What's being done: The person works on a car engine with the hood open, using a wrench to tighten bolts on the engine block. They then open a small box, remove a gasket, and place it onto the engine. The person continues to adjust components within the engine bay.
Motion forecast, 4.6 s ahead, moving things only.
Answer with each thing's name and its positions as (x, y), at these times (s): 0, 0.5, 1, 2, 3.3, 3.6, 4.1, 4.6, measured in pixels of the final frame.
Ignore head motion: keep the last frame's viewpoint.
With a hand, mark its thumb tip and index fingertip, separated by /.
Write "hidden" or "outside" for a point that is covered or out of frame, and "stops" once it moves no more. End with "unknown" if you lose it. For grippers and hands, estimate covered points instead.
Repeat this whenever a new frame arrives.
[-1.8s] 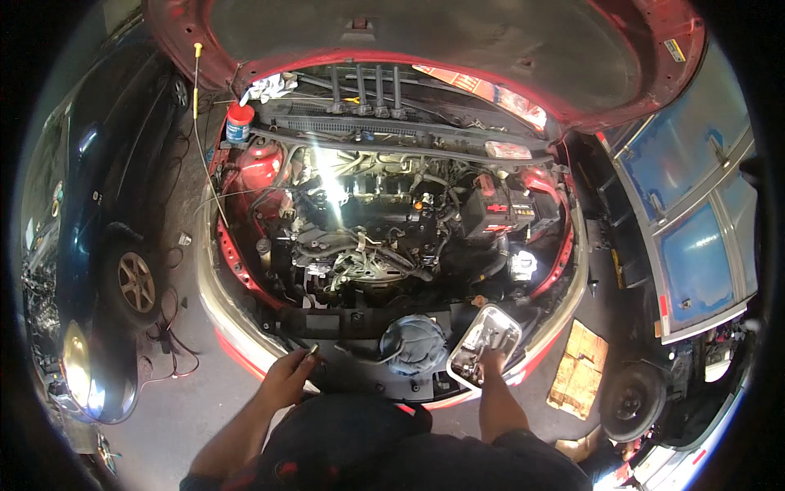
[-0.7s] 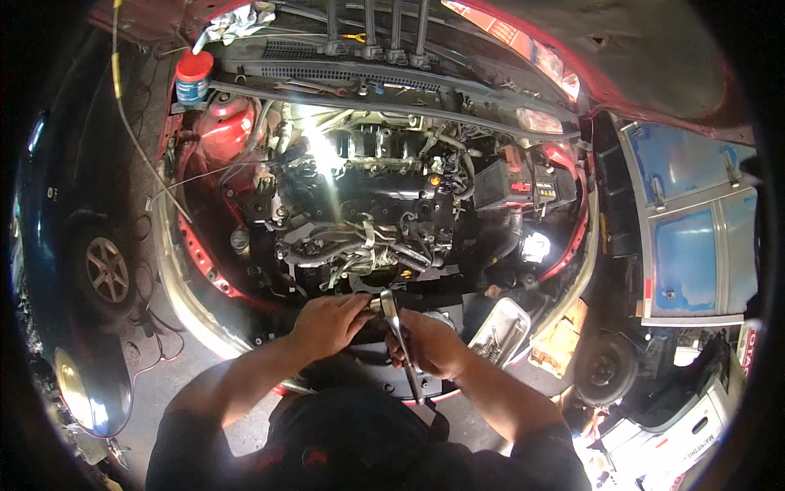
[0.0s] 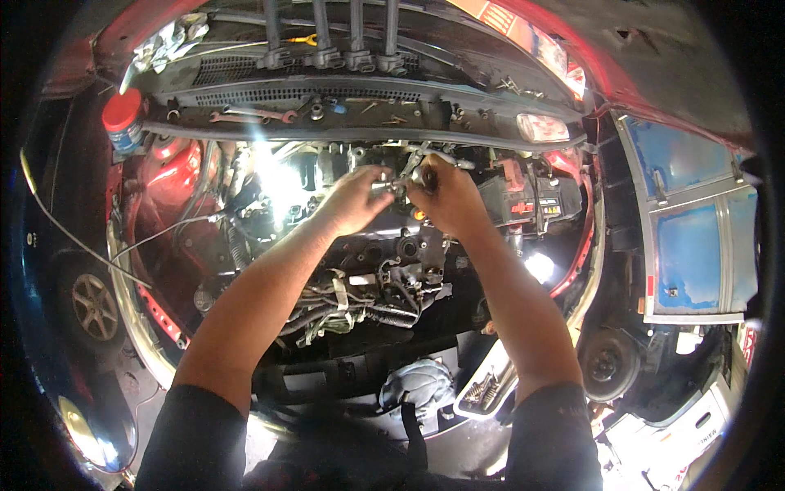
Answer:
chrome ratchet wrench: (418, 176) (443, 190) (439, 196) (429, 197) (417, 208) (415, 209) (421, 207) (448, 198)
left hand: (387, 199)/(383, 181) (391, 218)/(372, 196) (384, 215)/(361, 202) (399, 196)/(394, 194) (432, 191)/(404, 196) (430, 195)/(403, 195) (428, 179)/(405, 191) (439, 181)/(419, 195)
right hand: (407, 191)/(423, 177) (396, 188)/(406, 176) (403, 197)/(406, 188) (423, 202)/(442, 205) (419, 211)/(424, 232) (419, 215)/(423, 237) (425, 207)/(434, 217) (435, 197)/(454, 200)

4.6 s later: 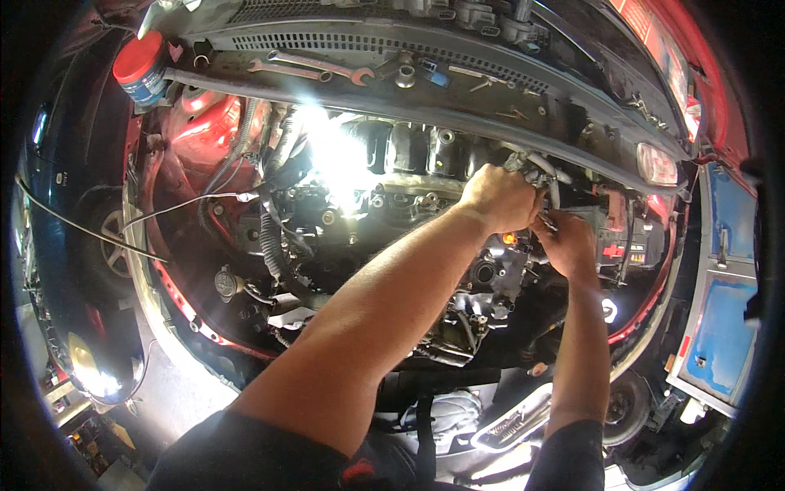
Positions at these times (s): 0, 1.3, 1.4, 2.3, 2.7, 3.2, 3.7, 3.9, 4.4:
chrome ratchet wrench: (543, 221) (430, 177) (402, 169) (407, 152) (410, 146) (389, 156) (382, 173) (386, 142) (383, 161)
left hand: (540, 199)/(509, 208) (419, 183)/(415, 159) (375, 181)/(373, 159) (340, 185)/(328, 173) (344, 175)/(327, 166) (368, 173)/(355, 151) (366, 173)/(355, 164) (369, 159)/(354, 157) (364, 171)/(351, 161)
right hand: (528, 217)/(547, 222) (425, 187)/(445, 145) (383, 182)/(405, 148) (384, 191)/(369, 173) (377, 174)/(368, 152) (376, 169)/(420, 169) (373, 173)/(403, 168) (380, 148)/(402, 126) (375, 167)/(423, 167)

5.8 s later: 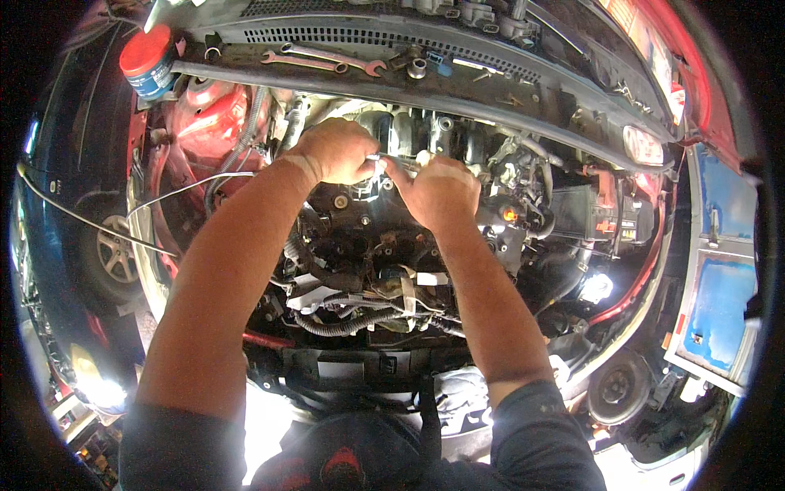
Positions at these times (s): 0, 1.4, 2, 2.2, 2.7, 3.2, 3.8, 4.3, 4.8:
chrome ratchet wrench: (388, 158) (387, 142) (394, 143) (458, 155) (537, 196) (507, 204) (517, 156) (517, 201) (514, 167)
left hand: (371, 167)/(358, 158) (366, 159)/(356, 148) (376, 158)/(360, 148) (432, 166)/(411, 156) (514, 194)/(504, 179) (495, 198)/(488, 186) (502, 160)/(489, 152) (506, 200)/(496, 187) (496, 173)/(485, 163)
right hand: (386, 164)/(430, 171) (381, 150)/(422, 145) (384, 152)/(420, 141) (447, 164)/(473, 154) (535, 198)/(551, 210) (512, 220)/(518, 234) (538, 172)/(534, 153) (529, 219)/(529, 213) (528, 174)/(542, 174)

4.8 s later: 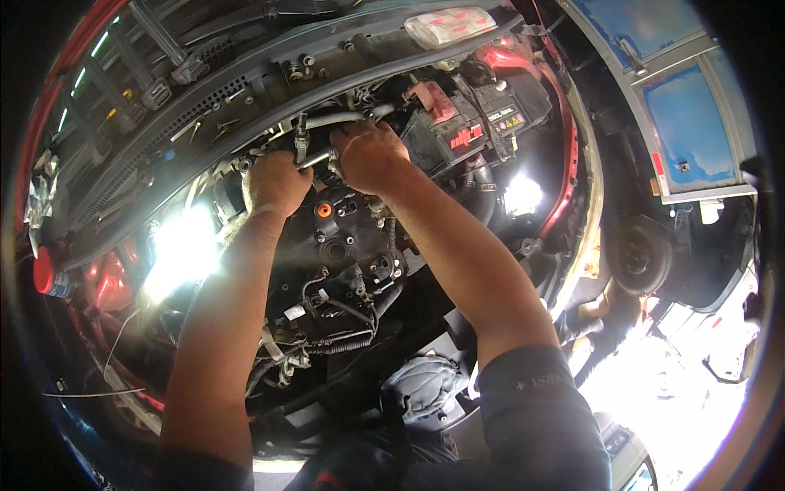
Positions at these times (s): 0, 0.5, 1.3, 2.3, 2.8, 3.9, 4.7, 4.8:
chrome ratchet wrench: (315, 158) (321, 179) (293, 177) (205, 247) (200, 236) (202, 241) (324, 470) (355, 483)
small metal socket: hidden hidden hidden hidden hidden hidden (334, 453) (370, 472)
left hand: (309, 174)/(295, 173) (314, 189)/(302, 182) (286, 188)/(269, 182) (210, 251)/(202, 243) (210, 240)/(201, 240) (212, 251)/(205, 246) (328, 476)/(323, 450) (357, 489)/(355, 472)
right hand: (321, 157)/(345, 142) (320, 186)/(355, 184) (296, 187)/(335, 176) (217, 253)/(251, 238) (216, 237)/(252, 218) (209, 241)/(249, 217) (354, 435)/(353, 440) (382, 448)/(375, 455)

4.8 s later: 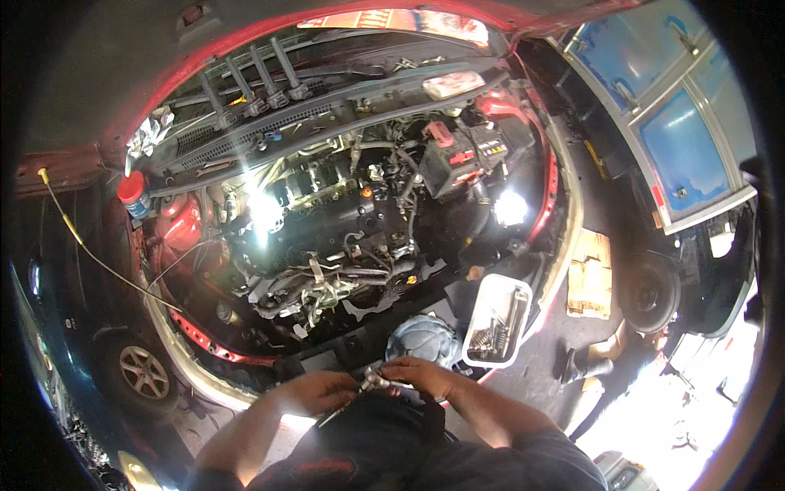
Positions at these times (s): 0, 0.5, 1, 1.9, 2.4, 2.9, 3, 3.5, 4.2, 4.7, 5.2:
chrome ratchet wrench: (351, 398) (425, 413) (424, 397) (487, 318) (495, 317) stops
small metal socket: (367, 384) (375, 420) hidden hidden hidden hidden hidden hidden hidden hidden hidden
left hand: (352, 396)/(354, 388) (362, 428)/(362, 419) (406, 383)/(401, 372) (283, 452)/(280, 446) (305, 352)/(305, 344) (373, 172)/(366, 168) (381, 169)/(374, 164) (343, 165)/(337, 168) (354, 145)/(348, 146) (364, 179)/(362, 173) (354, 171)/(355, 169)
right hand: (381, 368)/(374, 382) (421, 389)/(400, 400) (400, 361)/(397, 356) (478, 312)/(489, 305) (418, 283)/(427, 281) (423, 295)/(428, 294) (423, 296)/(427, 295) (423, 300)/(427, 298) (419, 298)/(424, 297) (414, 298)/(420, 297) (410, 297)/(416, 295)

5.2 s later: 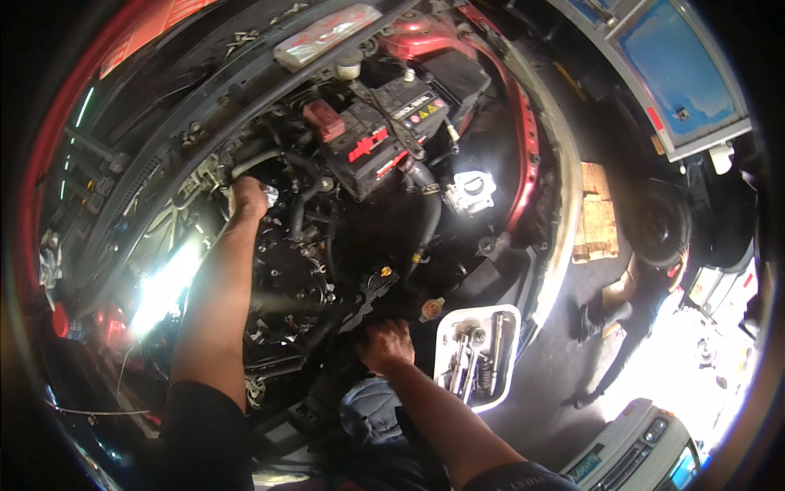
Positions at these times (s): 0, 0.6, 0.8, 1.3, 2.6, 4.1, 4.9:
crumpled stained white rag: (267, 195) (348, 218) (395, 221) hidden hidden hidden hidden
left hand: (259, 190)/(261, 188) (318, 225)/(320, 210) (378, 220)/(379, 210) (402, 219)/(402, 211) (226, 240)/(221, 232) (235, 250)/(226, 239) (255, 262)/(245, 247)
right hand: (359, 342)/(369, 334) (355, 344)/(366, 333) (355, 344)/(366, 333) (356, 343)/(365, 337) (358, 338)/(367, 328) (359, 345)/(367, 336) outside

